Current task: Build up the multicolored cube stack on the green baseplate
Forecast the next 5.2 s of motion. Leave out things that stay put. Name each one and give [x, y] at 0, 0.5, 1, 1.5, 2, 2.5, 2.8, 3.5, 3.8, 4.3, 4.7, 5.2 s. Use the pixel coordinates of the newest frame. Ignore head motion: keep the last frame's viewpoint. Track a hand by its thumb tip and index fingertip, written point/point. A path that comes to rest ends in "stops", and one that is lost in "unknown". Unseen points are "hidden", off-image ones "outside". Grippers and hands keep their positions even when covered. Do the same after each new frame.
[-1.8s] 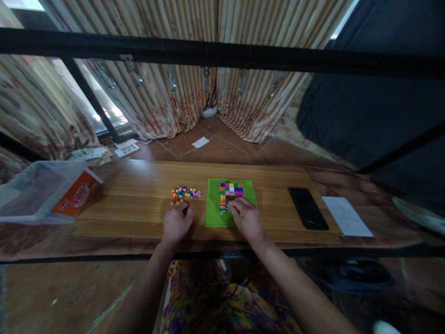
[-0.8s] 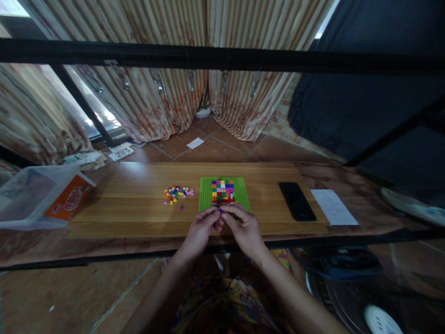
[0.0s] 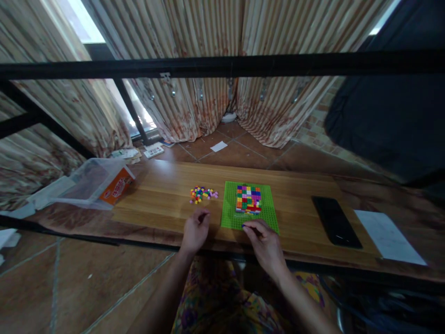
small purple brick: [243, 225] [258, 210] [250, 202] [250, 202] hidden hidden hidden hidden hidden hidden hidden hidden
small green brick: hidden hidden hidden hidden hidden [236, 208] [246, 215] [249, 203] [250, 204] hidden hidden hidden
left hand: [210, 215]/[211, 216] [198, 188]/[204, 187] [203, 189]/[206, 192] [202, 186]/[205, 187] [216, 194]/[219, 193] [237, 207]/[237, 201] [248, 219]/[247, 210] [222, 215]/[220, 213] [218, 215]/[216, 213] [217, 216]/[217, 214] [209, 198]/[210, 195] [213, 195]/[209, 195]
right hand: [246, 227]/[243, 227] [260, 212]/[258, 212] [253, 204]/[249, 203] [251, 204]/[247, 205] [251, 209]/[244, 207] [253, 211]/[246, 205] [249, 220]/[242, 219] [251, 203]/[248, 202] [252, 204]/[250, 205] [253, 207]/[247, 206] [253, 209]/[247, 207] [258, 216]/[251, 210]

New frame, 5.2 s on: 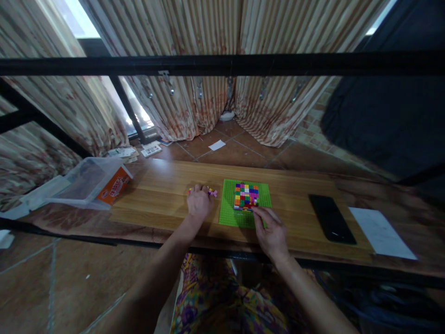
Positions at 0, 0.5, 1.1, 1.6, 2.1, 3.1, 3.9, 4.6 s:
small dark green brick: hidden [223, 203] [237, 204] [249, 205] [246, 204] hidden hidden hidden
left hand: [211, 194]/[208, 194] [223, 204]/[224, 204] [245, 227]/[243, 230] [239, 215]/[237, 213] [240, 215]/[238, 200] [240, 216]/[247, 206] [193, 190]/[198, 190] [197, 190]/[197, 192]
right hand: [256, 214]/[249, 209] [254, 218]/[247, 212] [247, 229]/[240, 227] [253, 209]/[248, 207] [249, 205]/[245, 205] [250, 207]/[244, 206] [254, 221]/[249, 218] [255, 225]/[250, 221]

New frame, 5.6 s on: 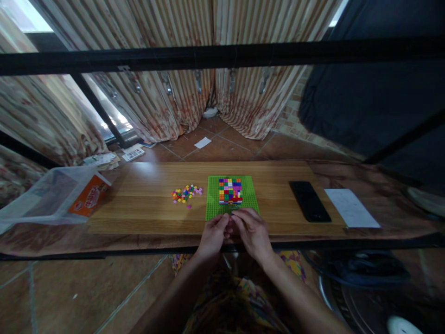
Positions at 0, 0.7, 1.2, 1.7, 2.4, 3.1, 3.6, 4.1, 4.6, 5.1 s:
small red brick: [230, 216] [231, 198] hidden hidden hidden hidden hidden hidden hidden hidden
small pink brick: [201, 192] [201, 192] [201, 192] [201, 192] [199, 192] [204, 209] [238, 192] stops
left hand: [230, 215]/[232, 222] [222, 207]/[224, 196] [225, 212]/[232, 197] [229, 212]/[234, 200] [186, 213]/[182, 204] [189, 208]/[184, 202] stops
right hand: [235, 217]/[230, 213] [234, 198]/[231, 198] [237, 198]/[233, 196] [236, 198]/[233, 197] [201, 201]/[195, 196] [208, 213]/[201, 212] [241, 198]/[236, 193] [239, 198]/[234, 196] stops

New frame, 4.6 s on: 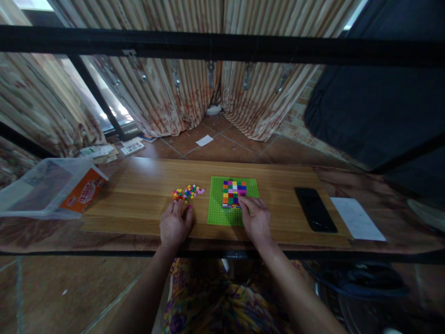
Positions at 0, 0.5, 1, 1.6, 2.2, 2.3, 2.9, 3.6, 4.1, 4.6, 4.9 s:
small pink brick: [202, 191] [202, 191] [202, 191] [202, 191] [202, 191] [203, 191] [218, 200] [242, 214] [240, 197] stops
left hand: [190, 209]/[185, 202] [191, 209]/[185, 202] [190, 209]/[185, 202] [191, 209]/[186, 204] [199, 195]/[200, 192] [202, 193]/[203, 192] [216, 208]/[218, 207] [240, 217]/[238, 211] [223, 217]/[222, 214] [216, 216]/[216, 213] [212, 214]/[211, 212]
right hand: [241, 202]/[236, 200] [243, 201]/[238, 202] [244, 201]/[238, 201] [248, 208]/[237, 201] [247, 207]/[238, 199] [248, 209]/[239, 200] [247, 221]/[240, 215] [246, 215]/[241, 212] [243, 199]/[237, 201] stops

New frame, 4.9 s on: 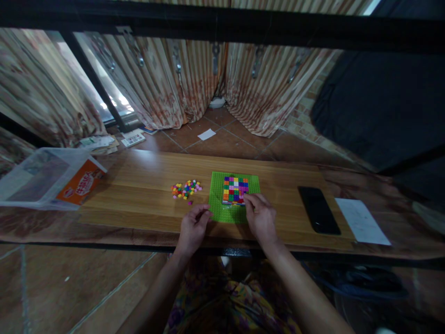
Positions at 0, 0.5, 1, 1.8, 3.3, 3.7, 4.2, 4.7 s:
left hand: [212, 211]/[210, 209] [196, 206]/[196, 202] [195, 193]/[195, 189] [240, 205]/[242, 204] [238, 204]/[239, 199] [193, 205]/[197, 193] [171, 206]/[174, 197] [167, 208]/[169, 200]
right hand: [246, 200]/[240, 198] [246, 204]/[238, 198] [248, 210]/[241, 204] [252, 219]/[245, 214] [248, 205]/[240, 198] [223, 217]/[215, 213] [206, 195]/[199, 189] [199, 196]/[192, 194]

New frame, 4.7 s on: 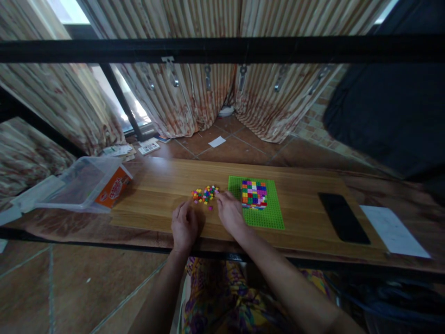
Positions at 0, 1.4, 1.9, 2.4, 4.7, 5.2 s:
small pink brick: [217, 195] [261, 199] [263, 199] [260, 200] [268, 199] [265, 198]
left hand: [191, 212]/[192, 204] [186, 261]/[192, 266] [195, 254]/[193, 261] [198, 254]/[197, 262] [198, 264]/[201, 264] [196, 264]/[197, 263]
right hand: [220, 200]/[213, 199] [263, 201]/[258, 202] [264, 201]/[261, 201] [265, 204]/[258, 203] [271, 199]/[268, 200] [265, 198]/[262, 200]

